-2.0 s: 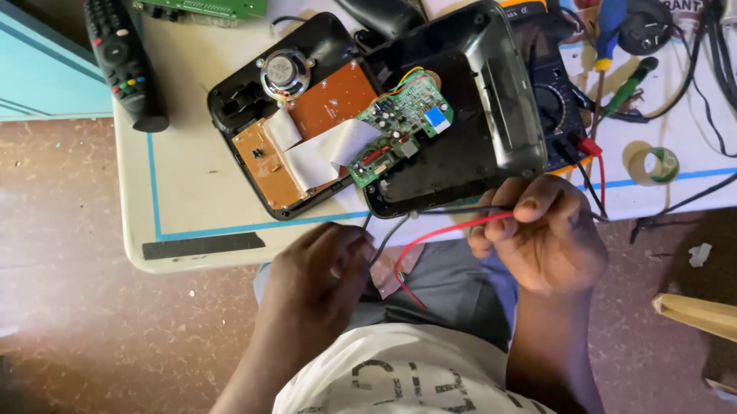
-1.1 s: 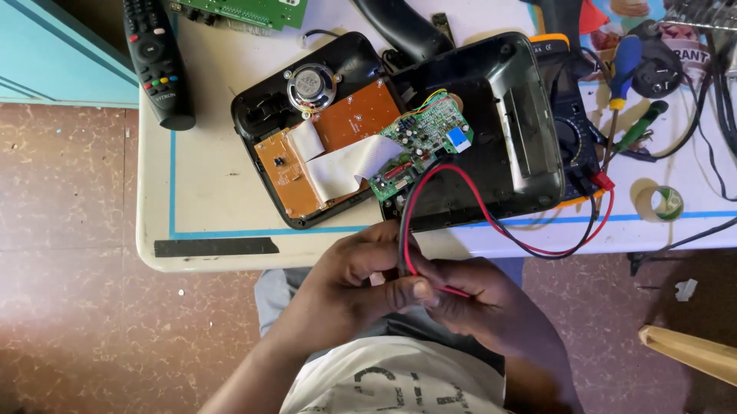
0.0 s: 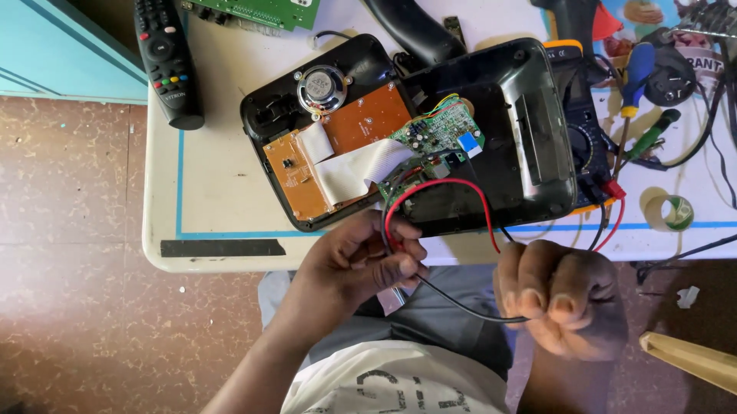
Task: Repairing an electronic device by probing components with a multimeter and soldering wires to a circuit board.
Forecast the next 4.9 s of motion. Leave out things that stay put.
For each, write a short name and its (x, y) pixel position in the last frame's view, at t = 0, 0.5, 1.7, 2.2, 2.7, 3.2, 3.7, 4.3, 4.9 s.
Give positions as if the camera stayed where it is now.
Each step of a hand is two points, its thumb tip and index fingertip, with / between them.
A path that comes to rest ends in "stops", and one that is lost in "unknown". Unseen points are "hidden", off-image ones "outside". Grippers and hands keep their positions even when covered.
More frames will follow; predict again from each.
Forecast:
red multimeter test lead: (443, 182) (414, 209) (429, 149) (447, 146) (413, 225) stops
black multimeter test lead: (466, 309) (448, 279) (446, 253) (466, 250) (486, 261) (471, 248) (458, 243) (456, 243) (449, 242)
left hand: (410, 264)/(416, 240) (379, 196)/(391, 181) (407, 177)/(401, 166) (407, 172)/(399, 157) (419, 156)/(428, 158) (423, 159)/(420, 169) (418, 163)/(423, 174) (416, 165)/(424, 175) (413, 157)/(417, 175)
right hand: (566, 312)/(559, 320) (460, 265)/(457, 236) (440, 191)/(440, 181) (484, 188)/(493, 179) (488, 180)/(499, 172) (453, 194)/(471, 205) (445, 192)/(457, 199) (448, 190)/(455, 196) (439, 188)/(449, 194)

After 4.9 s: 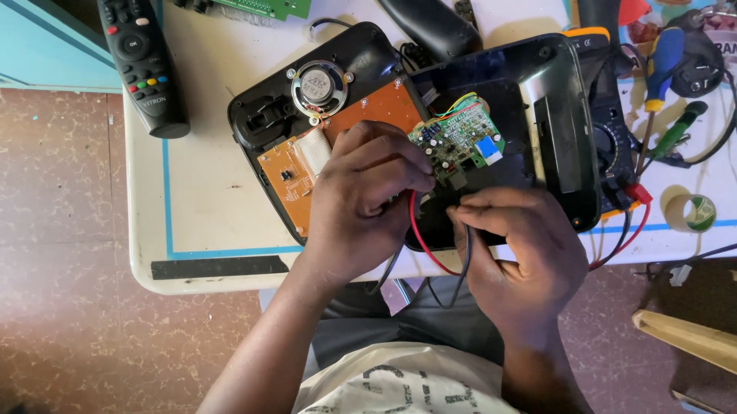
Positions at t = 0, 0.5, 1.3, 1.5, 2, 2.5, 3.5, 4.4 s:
black multimeter test lead: (465, 265) (484, 248) (475, 248) (474, 249) (470, 249) (498, 262) (478, 248) (478, 253)
small green circuit board with blue component: (456, 140) (456, 140) (456, 140) (456, 140) (456, 140) (456, 140) (457, 155) (469, 163)
left hand: (425, 171)/(431, 193) (429, 175)/(433, 191) (415, 180)/(431, 193) (420, 180)/(433, 194) (427, 176)/(435, 192) (436, 187)/(436, 199) (421, 175)/(421, 188) (425, 183)/(432, 194)
right hand: (453, 203)/(466, 212) (466, 186)/(471, 172) (465, 179)/(460, 173) (462, 181)/(456, 175) (467, 178)/(456, 174) (465, 208)/(473, 201) (507, 212)/(458, 189) (497, 223)/(457, 210)

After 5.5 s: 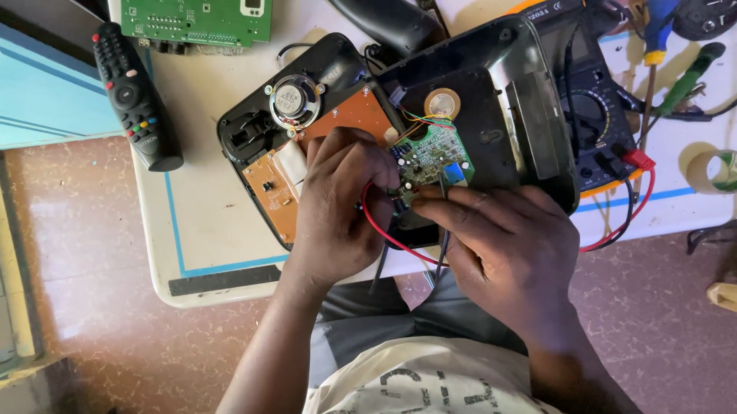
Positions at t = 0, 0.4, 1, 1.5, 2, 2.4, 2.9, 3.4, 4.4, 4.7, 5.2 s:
red multimeter test lead: (391, 239) (388, 241) (398, 229) (384, 225) (400, 227) (403, 211) (376, 245) (377, 252) stops
black multimeter test lead: (444, 244) (436, 243) (485, 264) (445, 253) (447, 260) (500, 294) (449, 254) (434, 252) stops
left hand: (376, 201)/(383, 193) (369, 204)/(375, 195) (388, 184)/(383, 191) (365, 184)/(382, 185) (373, 225)/(378, 210) (351, 183)/(366, 172) (363, 187)/(381, 188) (360, 201)/(388, 199) (351, 204)/(386, 206) (353, 205)/(390, 206) (355, 199)/(391, 203)
right hand: (460, 209)/(414, 203) (449, 208)/(410, 200) (463, 221)/(445, 194) (434, 219)/(422, 210) (429, 219)/(428, 207) (480, 204)/(467, 190) (427, 218)/(440, 221) (414, 207)/(426, 209) (418, 201)/(421, 205) (414, 203)/(421, 204) (420, 198)/(425, 202)

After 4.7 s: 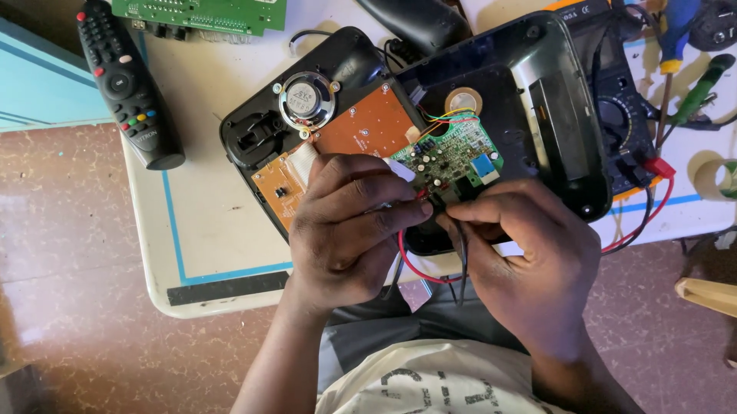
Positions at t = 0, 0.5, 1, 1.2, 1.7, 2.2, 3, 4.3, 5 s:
red multimeter test lead: (411, 267) (413, 265) (415, 264) (415, 265) (415, 267) (414, 267) (415, 269) (455, 260) (474, 249)
black multimeter test lead: (465, 259) (465, 257) (465, 255) (466, 256) (467, 257) (465, 257) (465, 257) (510, 291) (465, 271)
left hand: (390, 213)/(429, 215) (395, 208)/(431, 212) (398, 209)/(431, 213) (397, 210)/(430, 215) (393, 214)/(429, 216) (395, 216)/(428, 218) (394, 216)/(430, 220) (459, 270)/(457, 239) (441, 264)/(439, 255)
right hand: (445, 210)/(455, 212) (450, 205)/(459, 209) (451, 202)/(457, 207) (448, 202)/(458, 204) (447, 204)/(457, 206) (449, 202)/(454, 207) (451, 204)/(455, 206) (478, 280)/(471, 267) (503, 274)/(499, 261)

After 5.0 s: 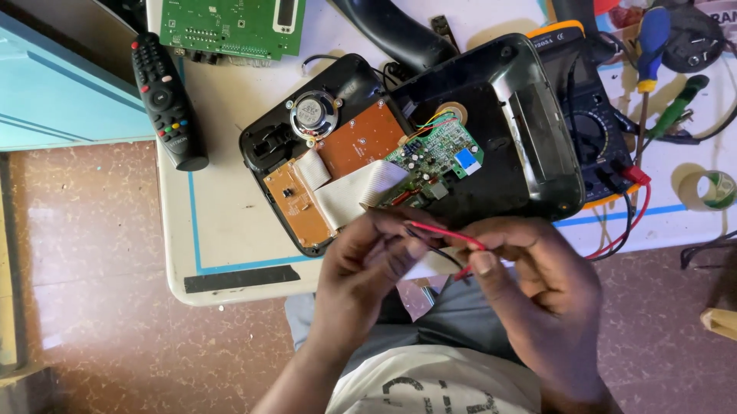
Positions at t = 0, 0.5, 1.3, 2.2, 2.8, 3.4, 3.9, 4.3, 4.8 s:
red multimeter test lead: (451, 235) (452, 230) (575, 316) (473, 270) (483, 254) (451, 237) stops
black multimeter test lead: (443, 254) (441, 274) (437, 285) (436, 300) (401, 236) (403, 230) (405, 232) stops
left hand: (422, 247)/(421, 240) (424, 235)/(431, 208) (398, 226)/(416, 226) (406, 252)/(429, 275) (384, 178)/(400, 168) (389, 168)/(405, 179) (390, 172)/(407, 175) stops
right hand: (477, 258)/(475, 247) (471, 237)/(456, 218) (532, 267)/(515, 253) (446, 245)/(444, 240) (476, 200)/(458, 194) (439, 193)/(445, 189) stops

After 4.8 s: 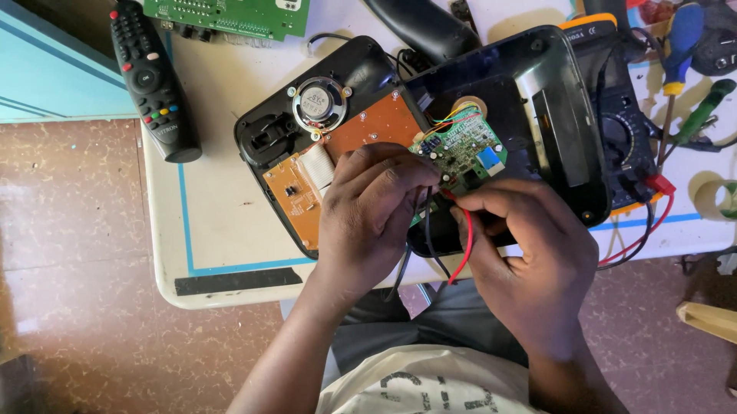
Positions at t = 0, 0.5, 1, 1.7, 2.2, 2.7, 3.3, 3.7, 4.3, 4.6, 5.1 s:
red multimeter test lead: (469, 247) (466, 248) (469, 248) (468, 246) (501, 319) (659, 226) stops
black multimeter test lead: (430, 244) (427, 244) (428, 244) (428, 244) (466, 310) (648, 224) stops
small green circuit board with blue component: (456, 153) (456, 153) (456, 153) (456, 153) (456, 153) (466, 154) (463, 175) (456, 176) (468, 159) (458, 157) (456, 156)
left hand: (418, 179)/(433, 182) (419, 179)/(434, 179) (420, 180)/(433, 180) (419, 180)/(433, 181) (435, 291)/(463, 296) (446, 181)/(452, 172) (428, 206)/(435, 188) (432, 214)/(434, 179) (453, 166)/(457, 139) (422, 160)/(449, 144) (445, 142)/(455, 135)
right hand: (462, 205)/(466, 202) (464, 203)/(467, 199) (462, 202)/(467, 199) (463, 201)/(471, 198) (479, 292)/(478, 290) (561, 275)/(511, 260) (495, 179)/(501, 133) (472, 232)/(502, 125) (476, 215)/(520, 141) (465, 206)/(492, 131) (463, 198)/(490, 116)

